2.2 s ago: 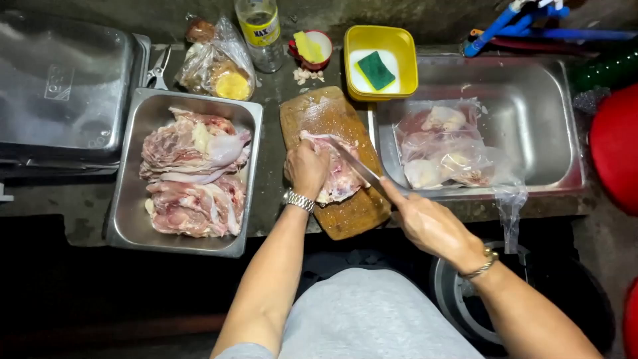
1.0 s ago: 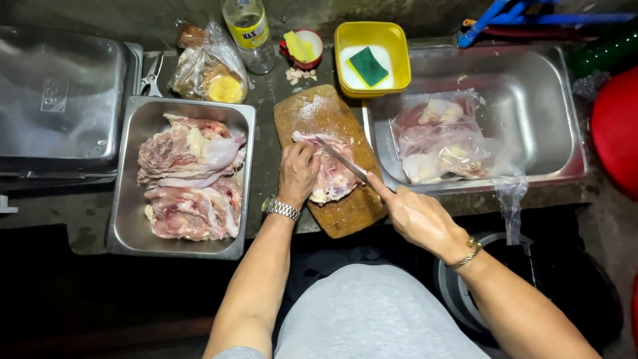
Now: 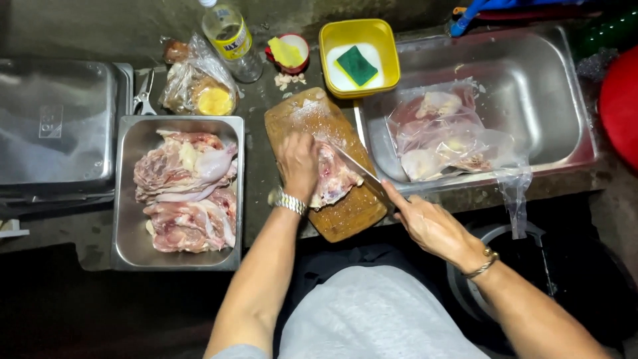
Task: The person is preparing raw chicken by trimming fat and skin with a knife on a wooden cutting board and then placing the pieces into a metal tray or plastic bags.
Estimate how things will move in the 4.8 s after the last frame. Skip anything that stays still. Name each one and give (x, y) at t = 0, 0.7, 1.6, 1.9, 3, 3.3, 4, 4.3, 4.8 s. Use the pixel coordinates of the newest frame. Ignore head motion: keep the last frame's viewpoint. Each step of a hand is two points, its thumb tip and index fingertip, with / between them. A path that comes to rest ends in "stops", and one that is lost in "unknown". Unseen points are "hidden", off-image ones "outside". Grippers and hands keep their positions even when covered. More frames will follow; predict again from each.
black-handled kitchen knife: (371, 179) (361, 172) (342, 163) (350, 171) (310, 137) stops
cut-open pink chicken leg quarter: (332, 175) (331, 173) (328, 167) (331, 170) (325, 196) (323, 200) (328, 201) (328, 199) (243, 177)
left hand: (321, 145)/(314, 149) (316, 151)/(313, 140) (306, 143)/(315, 137) (307, 149)/(317, 136) (318, 181)/(311, 180) (316, 185)/(315, 184) (318, 195)/(312, 187) (316, 194)/(308, 188) (203, 201)/(204, 193)
right hand: (401, 216)/(385, 182) (406, 202)/(374, 174) (373, 203)/(343, 165) (371, 217)/(357, 179) (341, 165)/(338, 146) (331, 208)/(337, 185) (336, 207)/(336, 182) (322, 232)/(330, 200) (327, 206)/(322, 180)

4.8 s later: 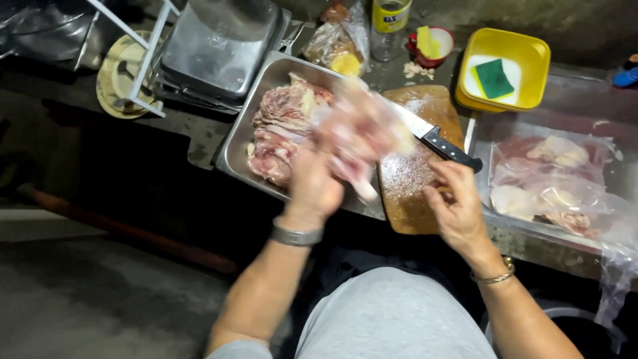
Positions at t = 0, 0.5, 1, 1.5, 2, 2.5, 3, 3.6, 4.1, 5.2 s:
black-handled kitchen knife: (423, 131) (423, 131) (423, 131) (423, 131) (423, 131) (423, 131) (423, 131) (423, 131) (423, 131) (470, 156)
cut-open pink chicken leg quarter: (359, 132) (291, 144) stops
pale skin-on chicken leg quarter: hidden hidden hidden (519, 208) (519, 208) (528, 205) (606, 209) (516, 222) (426, 167) (420, 157)
clear plastic bag of raw chicken: (553, 184) (553, 184) (553, 184) (564, 186) (569, 171) (569, 179) stops
left hand: (336, 129)/(335, 125) (251, 163)/(226, 147) (298, 151)/(297, 134) (314, 132)/(301, 115) (419, 184)/(410, 169) (407, 212)/(398, 198) (420, 207)/(413, 192) (564, 198)/(563, 197) (435, 176)/(416, 171) (412, 154)/(403, 145)
right hand: (425, 188)/(430, 162) (430, 196)/(439, 178) (420, 204)/(425, 189) (592, 237)/(577, 223) (637, 173)/(625, 154) (515, 211)/(518, 186) (621, 214)/(612, 205) (577, 215)/(558, 195) (468, 167)/(474, 136) (475, 198)/(476, 179)

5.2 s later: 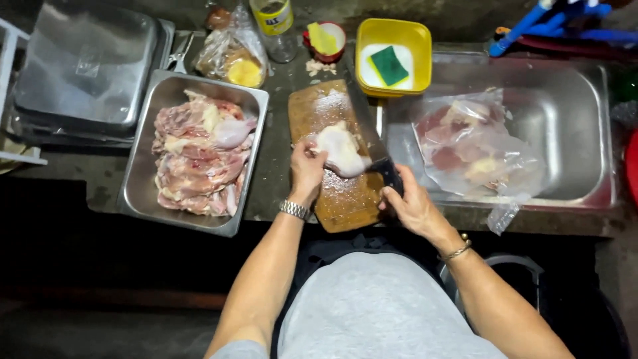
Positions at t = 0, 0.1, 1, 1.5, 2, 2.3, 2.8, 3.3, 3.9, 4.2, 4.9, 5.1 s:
black-handled kitchen knife: (375, 148) (368, 155) (337, 153) (341, 163) (358, 181) (367, 192) (381, 201) (380, 191) (393, 195) (397, 192) (405, 196) (407, 195)
left hand: (326, 154)/(317, 147) (324, 155)/(316, 148) (327, 157)/(324, 147) (326, 158)/(323, 152) (327, 157)/(322, 152) (321, 155)/(317, 153) (321, 153)/(324, 152) (335, 141)/(333, 131) (334, 139)/(333, 130) (325, 139)/(333, 128) (337, 143)/(340, 138) (337, 143)/(339, 138)
right hand: (386, 188)/(385, 169) (386, 195)/(386, 176) (364, 186)/(350, 155) (376, 205)/(354, 167) (390, 231)/(376, 198) (409, 249)/(386, 208) (439, 252)/(405, 215) (433, 231)/(400, 197) (455, 239)/(410, 201) (453, 232)/(416, 199) (465, 234)/(424, 203) (474, 229)/(428, 200)

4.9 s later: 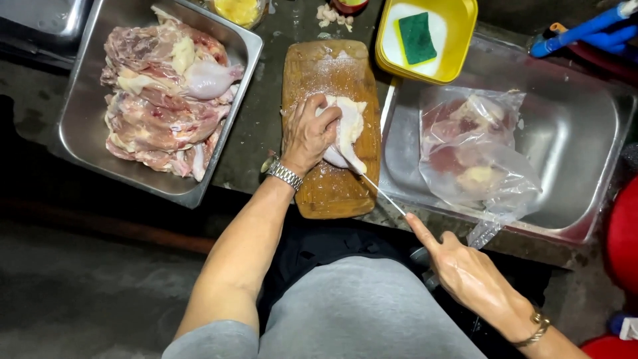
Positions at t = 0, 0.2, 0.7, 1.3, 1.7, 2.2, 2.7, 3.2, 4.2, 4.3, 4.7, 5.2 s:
black-handled kitchen knife: (394, 203) (397, 203) (407, 212) (409, 185) (404, 179) (379, 170) (374, 165) (346, 148) (358, 139) (355, 138) (344, 141) (368, 125)
pale skin-on chicken leg quarter: (343, 131) (342, 130) (342, 131) (339, 122) (336, 126) (301, 151) (315, 150) (319, 153) stops
left hand: (333, 122)/(337, 115) (333, 122)/(336, 116) (333, 121)/(336, 117) (352, 157)/(348, 149) (350, 152)/(343, 145) (340, 142)/(328, 137) (332, 159)/(322, 160) (340, 158)/(324, 162) (346, 156)/(333, 161) (345, 156)/(333, 162) (345, 162)/(331, 168) (346, 150)/(334, 166)
right hand: (445, 258)/(412, 215) (456, 256)/(417, 214) (461, 265)/(424, 219) (419, 244)/(427, 224) (401, 226)/(406, 222) (383, 208)/(390, 203) (389, 199)/(386, 199) (371, 185)/(375, 180) (374, 174)/(385, 177) (377, 176)/(388, 176) (360, 176)/(372, 177) (380, 162)/(397, 167)

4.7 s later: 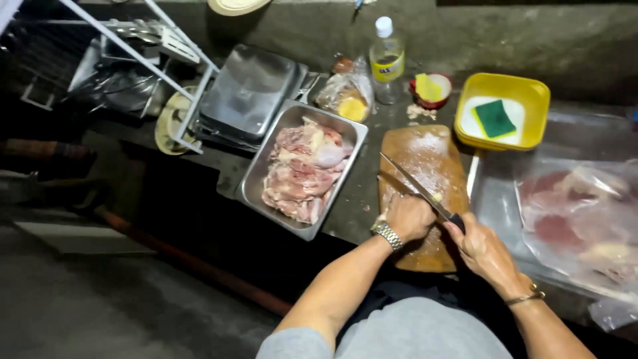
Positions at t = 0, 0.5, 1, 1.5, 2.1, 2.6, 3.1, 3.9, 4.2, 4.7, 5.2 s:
black-handled kitchen knife: (433, 200) (457, 188) (444, 170) stops
pale skin-on chicken leg quarter: (410, 207) (408, 208) (408, 212) (403, 211) (404, 213) (404, 211) (404, 212) (408, 213) (411, 218) stops
left hand: (433, 215)/(420, 222) (434, 204)/(423, 219) (429, 212)/(419, 217) (433, 204)/(424, 212) (435, 203)/(426, 211) (437, 201)/(425, 210) (435, 206)/(424, 210) (435, 205)/(427, 211) stops
right hand: (447, 225)/(461, 230) (467, 215)/(487, 223) (455, 194)/(463, 183) (433, 196)/(436, 194) (444, 191)/(444, 197) (437, 195)/(439, 196) (445, 195)/(444, 195) (439, 200)/(442, 199) (444, 197)/(445, 197) (456, 195)/(452, 196) (445, 203)/(447, 203)

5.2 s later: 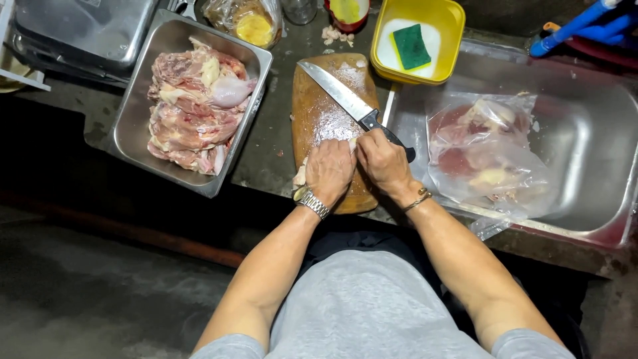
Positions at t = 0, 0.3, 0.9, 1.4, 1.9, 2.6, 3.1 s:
right hand: (359, 145)/(361, 144) (366, 140)/(363, 142) (360, 143)/(359, 142) (359, 142)/(359, 140) (360, 141)/(362, 144) (356, 69)/(361, 83) (347, 145)/(353, 140)

